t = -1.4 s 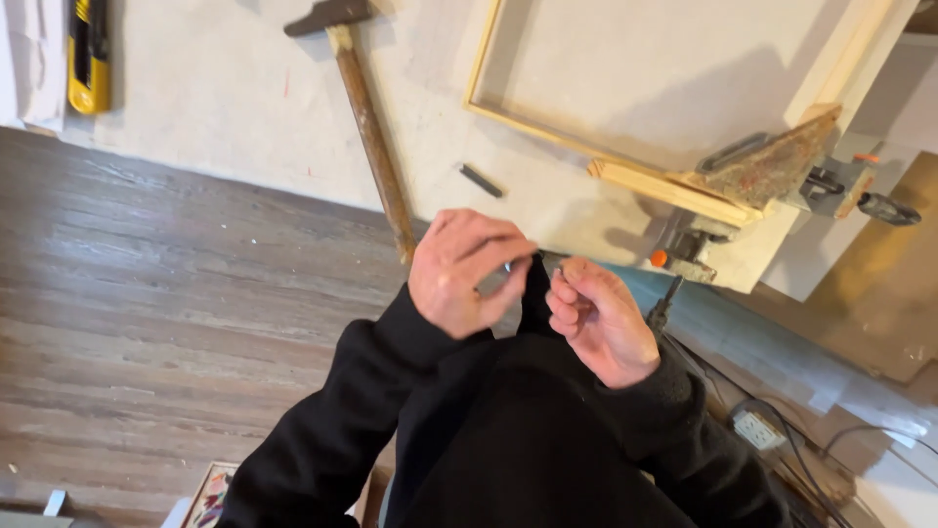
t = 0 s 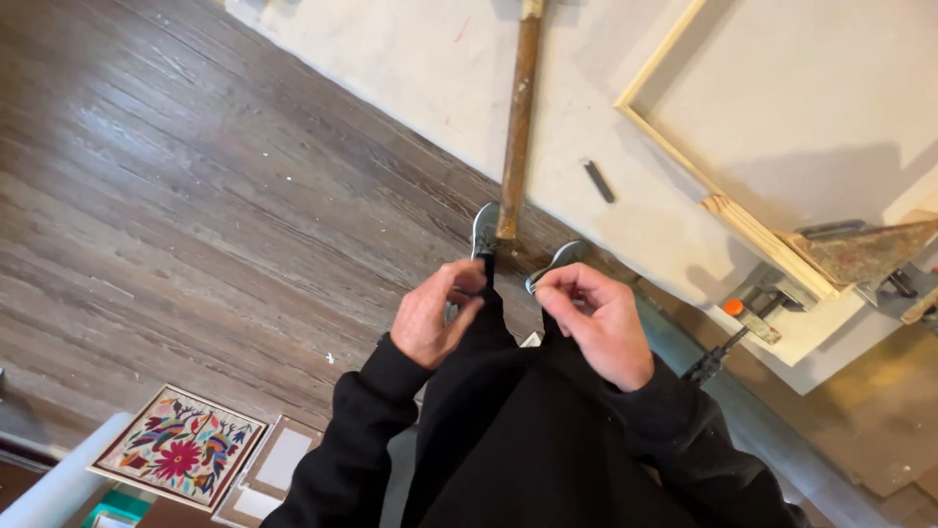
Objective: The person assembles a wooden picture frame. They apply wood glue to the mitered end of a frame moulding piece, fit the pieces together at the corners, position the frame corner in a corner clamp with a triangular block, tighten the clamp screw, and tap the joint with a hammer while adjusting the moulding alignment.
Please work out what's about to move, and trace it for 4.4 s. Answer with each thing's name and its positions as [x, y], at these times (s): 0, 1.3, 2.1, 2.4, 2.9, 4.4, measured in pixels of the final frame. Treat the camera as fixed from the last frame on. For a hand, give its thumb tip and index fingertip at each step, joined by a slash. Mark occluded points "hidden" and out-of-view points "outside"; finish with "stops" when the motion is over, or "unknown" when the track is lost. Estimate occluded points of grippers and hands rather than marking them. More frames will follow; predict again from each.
wooden-handled hammer: [520, 103] [717, 146] [916, 295] [896, 284] outside [914, 421]
small nail: [539, 286] [615, 275] hidden hidden hidden hidden
left hand: [481, 292]/[473, 285] [636, 320]/[641, 309] [811, 324]/[821, 319] [806, 321]/[817, 314] [808, 322]/[821, 317] [801, 316]/[805, 318]
right hand: [548, 291]/[542, 289] [671, 273]/[663, 244] [824, 317]/[853, 321] [810, 311]/[841, 314] [872, 369]/[889, 360] [852, 461]/[875, 433]

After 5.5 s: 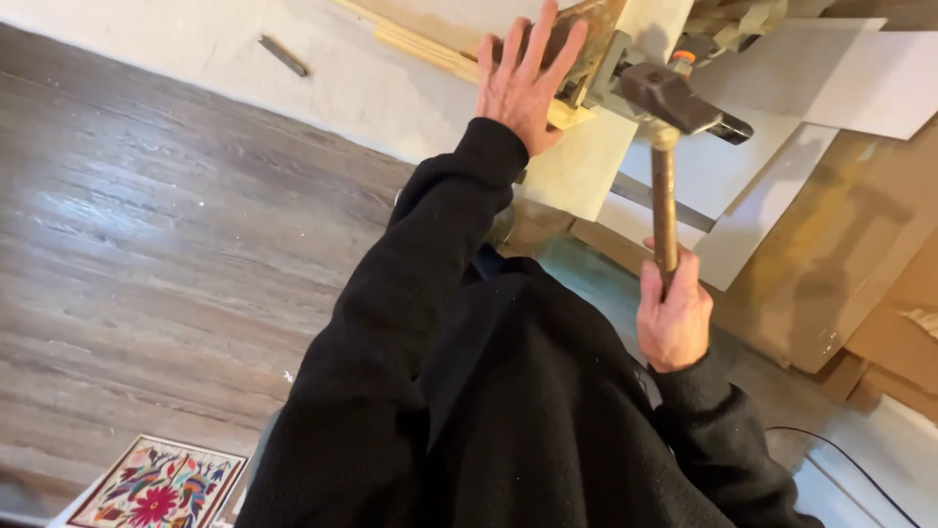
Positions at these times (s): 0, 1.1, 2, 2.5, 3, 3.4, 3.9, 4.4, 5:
wooden-handled hammer: [664, 176] [652, 183] [680, 196] [625, 121] outside [145, 15] stops
black corner clamp screw handle: [731, 129] [731, 129] [731, 129] [731, 129] [731, 129] [731, 129] [737, 143] [736, 128] [759, 153]
black corner clamp screw handle: hidden hidden hidden hidden [457, 216] [457, 216] [524, 236] [529, 239] [524, 259]
left hand: [555, 127]/[578, 28] [555, 134]/[579, 28] [558, 152]/[570, 76] [559, 170]/[570, 134] [340, 264]/[335, 247] [425, 253]/[406, 268] [538, 237]/[510, 258] [532, 248]/[510, 273] [523, 278]/[500, 268]
right hand: [647, 266]/[657, 244] [633, 265]/[637, 251] [668, 270]/[671, 253] [623, 205]/[630, 169] [146, 37]/outside [592, 126]/[607, 93] [710, 163]/[713, 160] [715, 140]/[736, 142] [769, 132]/[754, 172]

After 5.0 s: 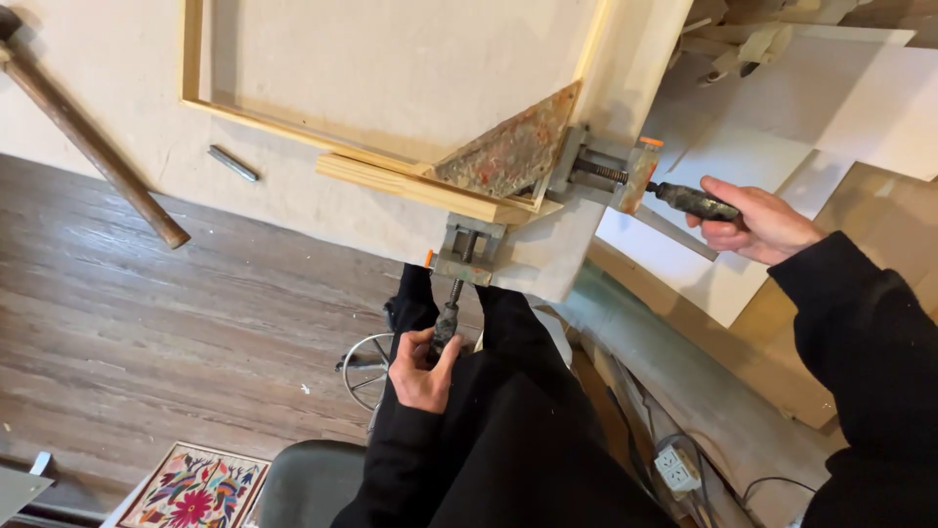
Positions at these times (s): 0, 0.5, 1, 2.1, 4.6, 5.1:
light wooden picture frame: [388, 73] [388, 73] [388, 73] [388, 73] outside outside
paint-stained triangular block: [516, 150] [516, 150] [516, 150] [519, 128] outside outside
black corner clamp screw handle: [698, 204] [690, 209] [702, 200] [601, 123] stops
black corner clamp screw handle: [443, 333] [436, 342] [442, 330] hidden [337, 270] [337, 270]
left hand: [457, 340]/[436, 330] [425, 326]/[441, 369] [443, 341]/[447, 336] [504, 181]/[475, 85] unknown
right hand: [709, 180]/[696, 221] [685, 211]/[707, 184] [703, 212]/[700, 205] [692, 201]/[732, 156] [23, 14]/[27, 9] [17, 4]/[52, 5]

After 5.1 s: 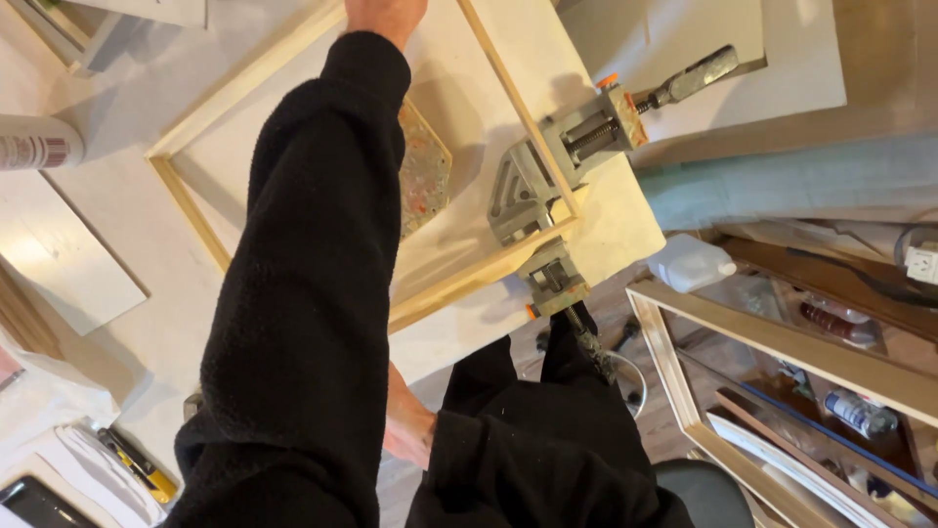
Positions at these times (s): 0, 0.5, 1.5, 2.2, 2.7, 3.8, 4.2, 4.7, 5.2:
light wooden picture frame: [366, 161] [358, 135] [370, 162] [393, 148] [379, 161] [382, 165] [382, 165] [370, 173] [381, 171]
paint-stained triangular block: [422, 169] [422, 169] [520, 167] [529, 181] [528, 192] [522, 191] [523, 162] stops
short wooden moulding offcut: [462, 283] [462, 283] [462, 283] [516, 254] [506, 256] [531, 242] [456, 279] [507, 250] [530, 238]
right hand: [340, 360]/[338, 343] [360, 395]/[352, 378] [514, 84]/[498, 47] [545, 156]/[513, 103] [557, 204]/[511, 164] [546, 204]/[513, 168] [561, 225]/[541, 208] [575, 231]/[529, 181] [584, 231]/[540, 171]

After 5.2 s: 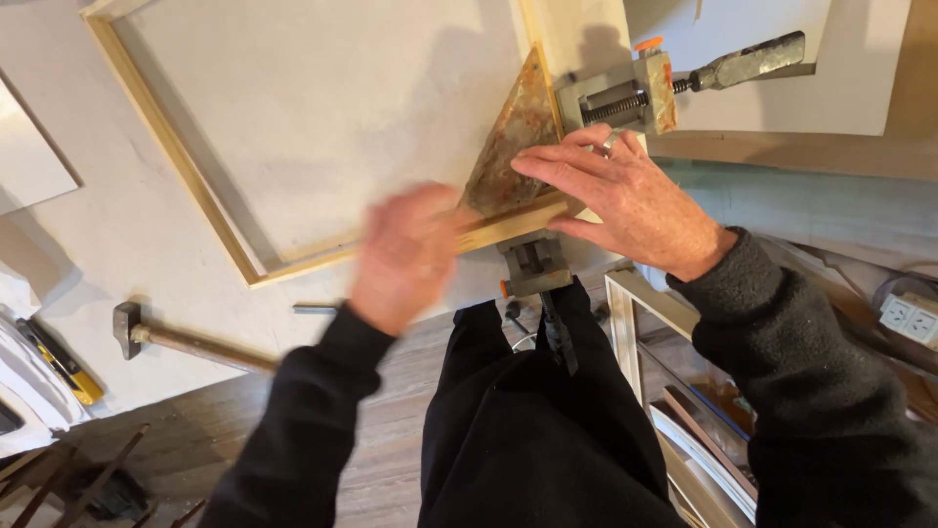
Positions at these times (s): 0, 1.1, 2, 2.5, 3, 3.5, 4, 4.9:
light wooden picture frame: [330, 117] [330, 117] [330, 117] [357, 105] [385, 93] stops
paint-stained triangular block: [513, 139] [513, 139] [513, 139] [535, 120] [527, 127] [534, 124] [523, 125] [521, 131]
short wooden moulding offcut: [501, 229] [531, 226] [536, 222] [444, 258] [445, 245] stops
black corner clamp screw handle: [752, 60] [752, 60] [752, 60] [752, 60] [752, 60] [737, 67] [725, 68] [701, 74]
left hand: [446, 240]/[465, 209] [520, 251]/[520, 234] [520, 256]/[513, 234] [567, 242]/[580, 180] [564, 227]/[574, 181] [567, 222]/[571, 179] stops
right hand: [558, 237]/[520, 162] [552, 367]/[578, 339] [584, 340]/[584, 298] unknown

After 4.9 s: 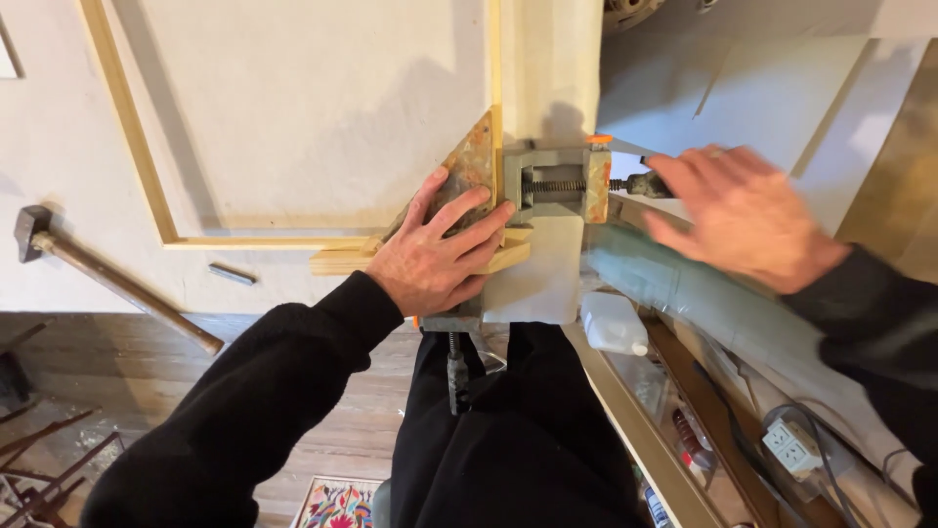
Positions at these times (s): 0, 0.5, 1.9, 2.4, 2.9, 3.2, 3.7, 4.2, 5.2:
light wooden picture frame: [308, 103] [308, 103] [317, 95] [349, 90] [364, 93] [364, 97] [399, 105] [414, 93] [398, 99]
paint-stained triangular block: [469, 169] [474, 166] [486, 234] stops
short wooden moulding offcut: [349, 261] [347, 265] [427, 303] [417, 305] [423, 303] [418, 299] [425, 303] [432, 297] [430, 294]
black corner clamp screw handle: [655, 185] [643, 187] [690, 246] hidden hidden hidden hidden hidden hidden
left hand: [479, 279]/[490, 242] [486, 274]/[496, 238] [337, 277]/[353, 252] [344, 281]/[362, 266] [353, 278]/[370, 266] [353, 279]/[369, 268] [353, 277]/[368, 268] [346, 273]/[361, 264] [346, 269]/[360, 259]
right hand: [651, 214]/[663, 156] [639, 208]/[664, 193] [427, 327]/[526, 317] [443, 326]/[512, 311] [445, 326]/[514, 308] [492, 325]/[541, 308] [530, 294]/[552, 296] [535, 299]/[550, 296] [543, 292]/[559, 291]

